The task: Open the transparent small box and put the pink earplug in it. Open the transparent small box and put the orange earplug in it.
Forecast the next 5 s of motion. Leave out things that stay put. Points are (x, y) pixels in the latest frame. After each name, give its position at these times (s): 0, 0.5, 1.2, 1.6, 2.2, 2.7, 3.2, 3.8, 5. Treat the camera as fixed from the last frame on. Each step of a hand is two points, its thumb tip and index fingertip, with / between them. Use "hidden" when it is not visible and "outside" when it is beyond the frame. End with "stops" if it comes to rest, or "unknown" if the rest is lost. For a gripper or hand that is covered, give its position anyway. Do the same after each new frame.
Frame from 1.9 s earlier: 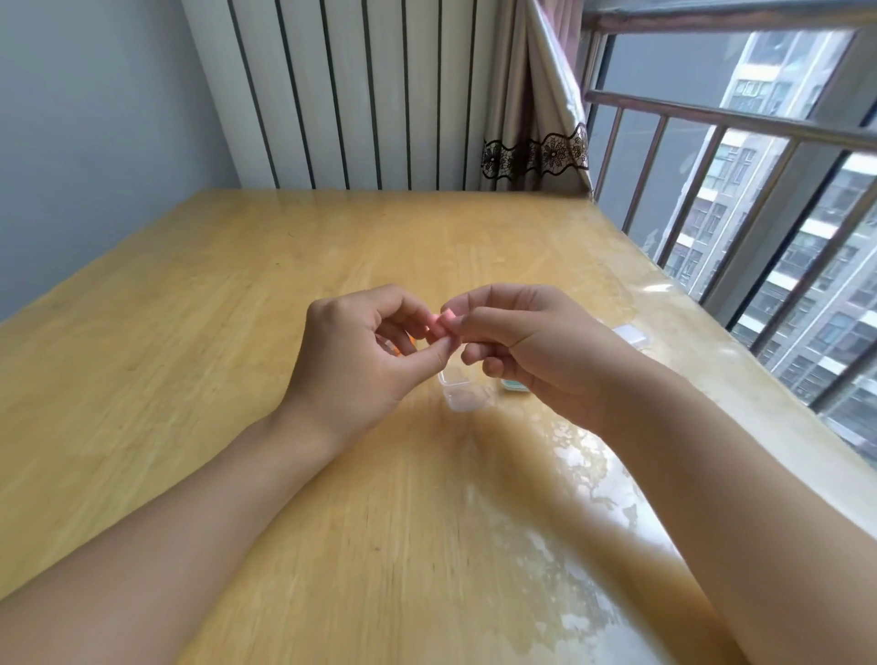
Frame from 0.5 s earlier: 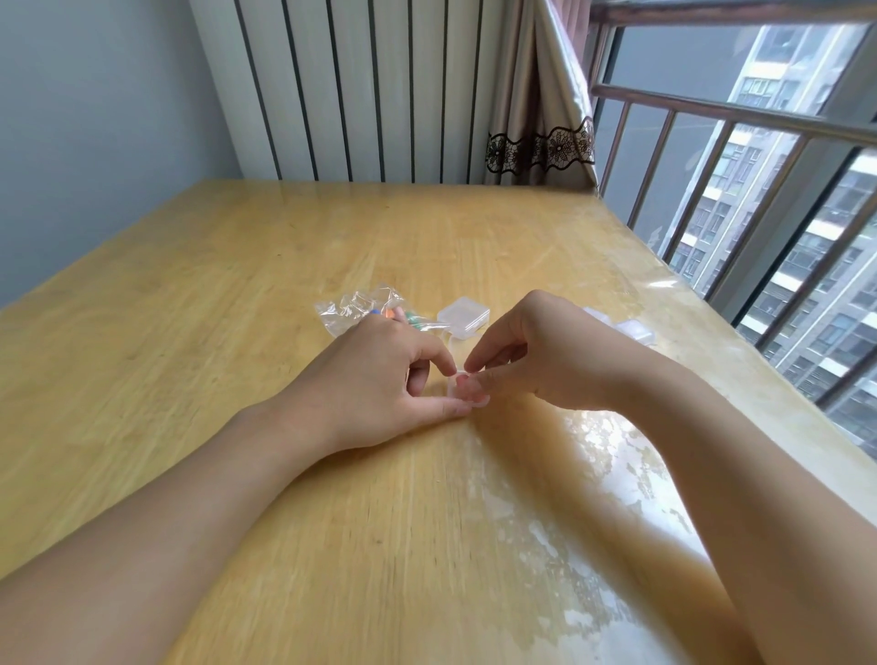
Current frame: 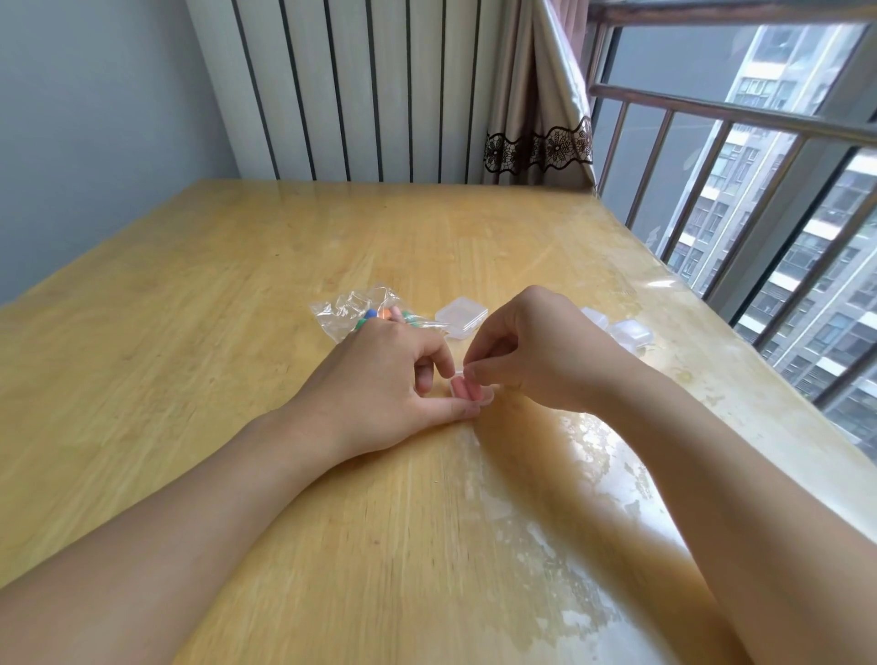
clear small box for pink earplugs: (471, 392) (472, 388) (472, 382) (476, 360) (460, 329) (463, 365) (450, 374) stops
pair of pink earplugs: (469, 389) (471, 389) (476, 380) (480, 359) (460, 329) (463, 365) (450, 372) stops
clear small box with green earplugs: (520, 368) (520, 368) (520, 368) (520, 368) (520, 368) (520, 365) (480, 371) (497, 377) (497, 377)
clear small box for orange earplugs: hidden hidden hidden hidden hidden hidden hidden (567, 340) (453, 328)
left hand: (495, 400)/(460, 382) (484, 409)/(456, 380) (487, 403)/(471, 353) (479, 391)/(472, 353) (458, 341)/(454, 331) (473, 367)/(460, 362) (402, 343)/(419, 329) (458, 371)/(445, 351) (457, 346)/(457, 335)
right hand: (465, 377)/(468, 377) (508, 346)/(473, 319) (471, 403)/(469, 370) (474, 379)/(478, 358) (461, 345)/(462, 326) (508, 390)/(493, 345) (446, 386)/(456, 350) (548, 357)/(544, 322) (457, 330)/(452, 314)

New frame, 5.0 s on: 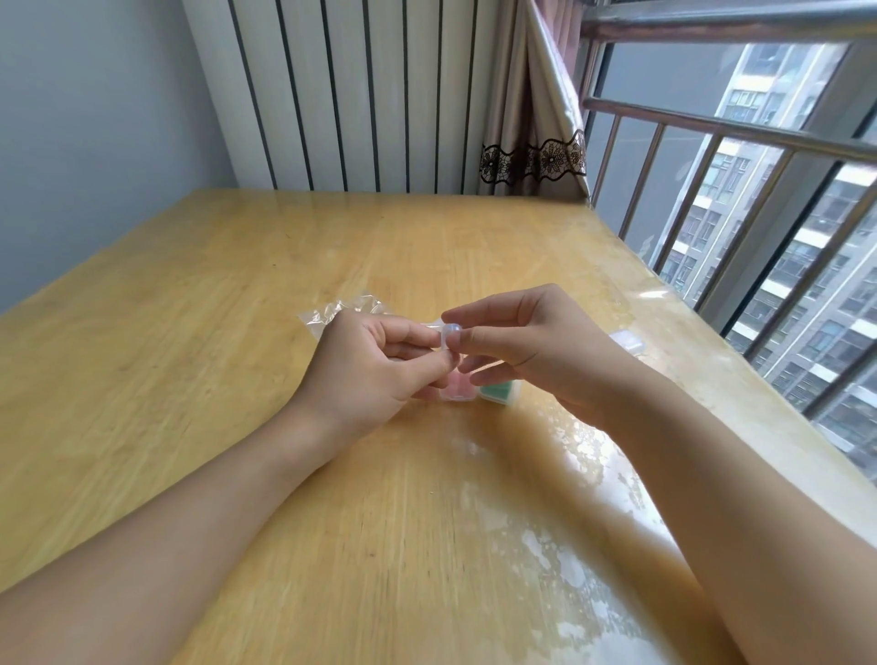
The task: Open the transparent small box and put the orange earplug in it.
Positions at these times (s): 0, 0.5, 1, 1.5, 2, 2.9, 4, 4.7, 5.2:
clear small box for pink earplugs: (458, 388) (458, 388) (458, 388) (460, 380) (492, 378) stops
clear small box for orange earplugs: (449, 339) (443, 343) (438, 367) (419, 381) (434, 400) stops
clear plastic bag of earplugs: (345, 313) (345, 313) (345, 313) (362, 328) (378, 344) (383, 336) (368, 332) (378, 336) (382, 346)
left hand: (453, 357)/(453, 347) (441, 346)/(450, 352) (419, 360)/(415, 358) (403, 362)/(403, 363) (369, 292)/(373, 307) (362, 312)/(369, 322) (353, 308)/(350, 303) (361, 309)/(343, 293) (389, 353)/(403, 326)
right hand: (452, 342)/(448, 325) (455, 345)/(451, 324) (459, 314)/(447, 324) (455, 377)/(442, 365) (461, 323)/(448, 324) (406, 366)/(400, 333) (419, 369)/(413, 333) (419, 358)/(412, 337) (406, 371)/(403, 344)

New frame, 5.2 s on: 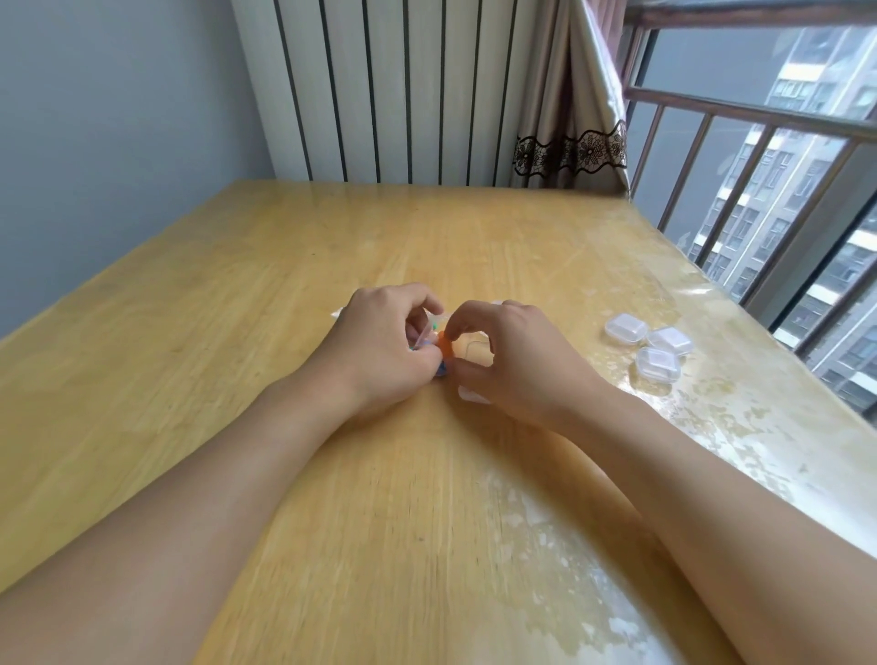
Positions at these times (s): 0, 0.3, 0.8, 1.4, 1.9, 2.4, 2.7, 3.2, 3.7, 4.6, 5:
clear small box for orange earplugs: (474, 391) (474, 391) (474, 391) (474, 391) (492, 395) (489, 399) (494, 396) (492, 390) stops
clear plastic bag of earplugs: (426, 336) (428, 338) (429, 338) (430, 329) (395, 309) stops
orange earplug: (445, 346) (447, 348) (451, 353) (514, 320) (502, 361) (490, 389) stops
orange earplug: hidden hidden hidden (513, 348) (511, 387) (502, 402) (507, 378) (502, 389) (502, 386) (498, 394) (494, 388)
left hand: (432, 343)/(445, 317) (428, 346)/(450, 316) (434, 348)/(450, 315) (443, 328)/(443, 293) (481, 391)/(478, 389) (487, 402)/(482, 401) (493, 402)/(482, 399) (504, 401)/(494, 378) (494, 391)/(491, 371) (500, 420)/(477, 351) (495, 422)/(491, 364)
right hand: (448, 361)/(445, 334) (454, 369)/(451, 339) (458, 371)/(449, 349) (511, 338)/(515, 326) (500, 376)/(503, 369) (492, 388)/(494, 400) (504, 362)/(514, 365) (500, 377)/(495, 377) (518, 350)/(523, 330) (502, 360)/(509, 350) (487, 390)/(498, 383)

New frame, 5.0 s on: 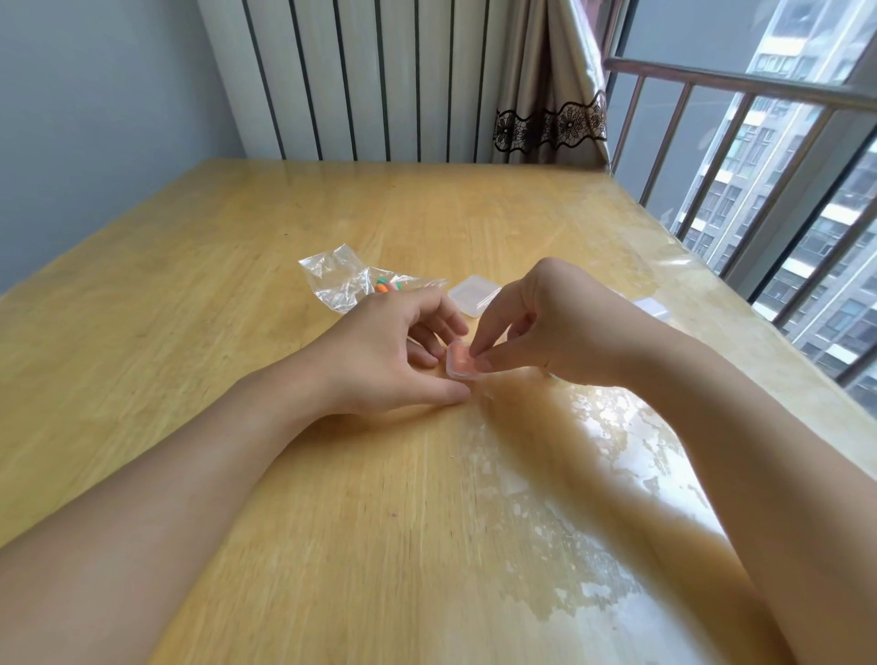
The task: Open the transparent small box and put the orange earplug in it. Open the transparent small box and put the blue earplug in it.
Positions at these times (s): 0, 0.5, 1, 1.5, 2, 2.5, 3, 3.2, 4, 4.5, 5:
clear small box for orange earplugs: (465, 362) (465, 362) (519, 325) (505, 354) stops
clear plastic bag of earplugs: (356, 282) (356, 282) (356, 282) (356, 282) (356, 282) (356, 282) (356, 282) (356, 282) (356, 282) (356, 282) (395, 300)
orange earplug: (459, 359) (462, 358) (520, 324) (502, 352) stops
orange earplug: (469, 362) (470, 359) (523, 330) (512, 353) stops
clear small box for blue earplugs: (638, 334) (638, 334) (638, 334) (638, 334) (638, 334) (534, 294) (470, 286) (468, 291) (459, 333) (442, 370) (442, 370)
left hand: (471, 396)/(466, 338) (452, 379)/(456, 362) (455, 335)/(447, 315) (468, 362)/(459, 347) (469, 361)/(464, 346) (491, 323)/(478, 299) (476, 303)/(468, 284) (483, 310)/(463, 283) (461, 352)/(445, 328) (426, 293)/(403, 310) (368, 297)/(386, 290)
right hand: (461, 364)/(472, 356) (460, 368)/(465, 359) (520, 338)/(536, 324) (495, 364)/(510, 344) (612, 341)/(598, 295) (542, 328)/(523, 268) (477, 317)/(472, 274) (477, 301)/(472, 282) (480, 304)/(482, 282) (471, 305)/(465, 296) (449, 314)/(433, 310)

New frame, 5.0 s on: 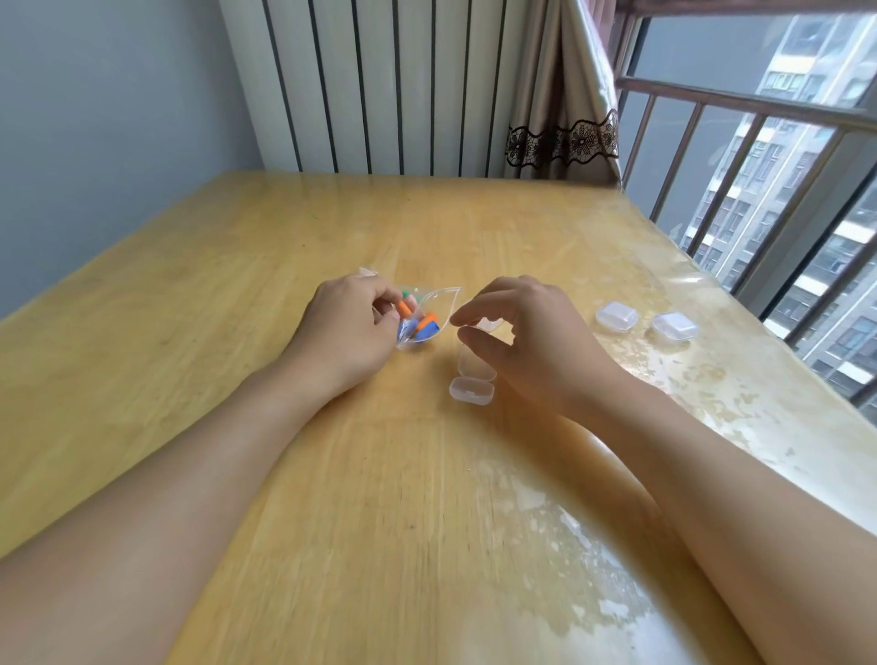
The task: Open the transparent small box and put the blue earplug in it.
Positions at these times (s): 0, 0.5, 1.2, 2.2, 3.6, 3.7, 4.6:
clear plastic bag of earplugs: (415, 314) (419, 327) (419, 325) (422, 321) (401, 291) stops
blue earplug: hidden hidden (429, 337) (432, 337) (501, 308) (492, 303) (484, 391)
left hand: (386, 309)/(402, 303) (405, 334)/(429, 317) (416, 342)/(425, 323) (425, 344)/(428, 334) (491, 318)/(466, 345) (478, 280)/(466, 309) (488, 391)/(492, 383)
right hand: (465, 328)/(450, 323) (453, 339)/(429, 340) (441, 346)/(430, 337) (440, 334)/(433, 336) (508, 318)/(507, 305) (501, 315)/(499, 302) (525, 374)/(497, 360)

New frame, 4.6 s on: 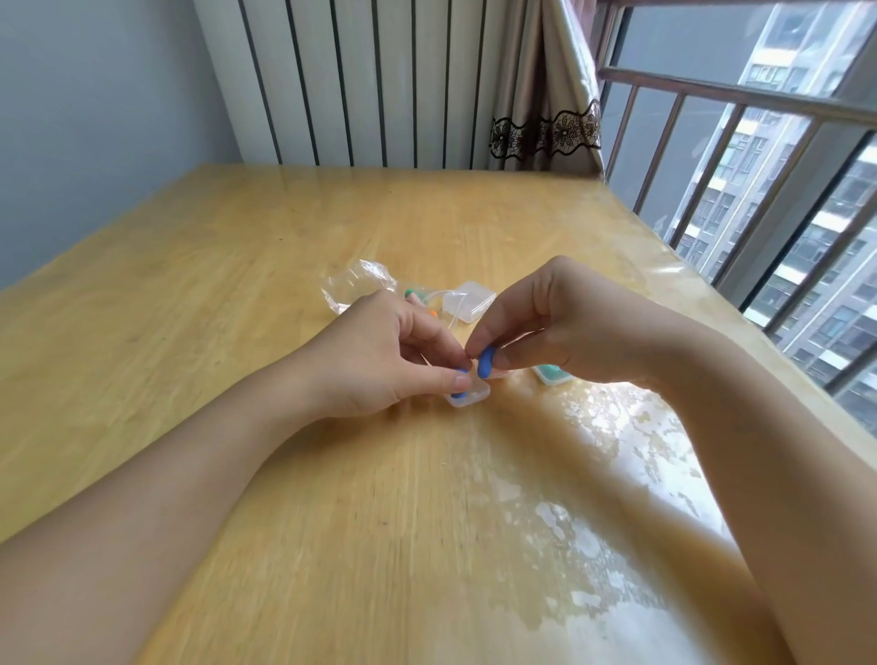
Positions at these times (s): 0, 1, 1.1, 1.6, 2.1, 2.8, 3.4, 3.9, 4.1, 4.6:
clear small box for blue earplugs: (467, 392) (465, 384) (466, 384) (467, 377) (464, 376) (471, 370) (474, 368) (475, 364) (470, 369) (471, 371)
blue earplug: (460, 384) (454, 375) (455, 373) (458, 367) (453, 369) (463, 362) stops
blue earplug: (486, 361) (468, 377) (467, 378) (467, 377) (468, 372) (472, 365) (480, 367) (483, 365) (477, 372) (475, 372)
left hand: (465, 384)/(469, 375) (466, 406)/(476, 368) (470, 404)/(472, 366) (473, 401)/(465, 351) (464, 396)/(456, 362) (474, 379)/(463, 361) (474, 377)/(470, 351) (480, 374)/(456, 311) (476, 389)/(466, 354) (462, 377)/(457, 374)
right hand: (502, 366)/(472, 352) (489, 374)/(455, 358) (483, 371)/(454, 356) (465, 368)/(463, 345) (468, 351)/(471, 324) (487, 364)/(463, 343) (504, 315)/(492, 292) (500, 356)/(477, 339) (480, 365)/(471, 355) (474, 374)/(469, 361)

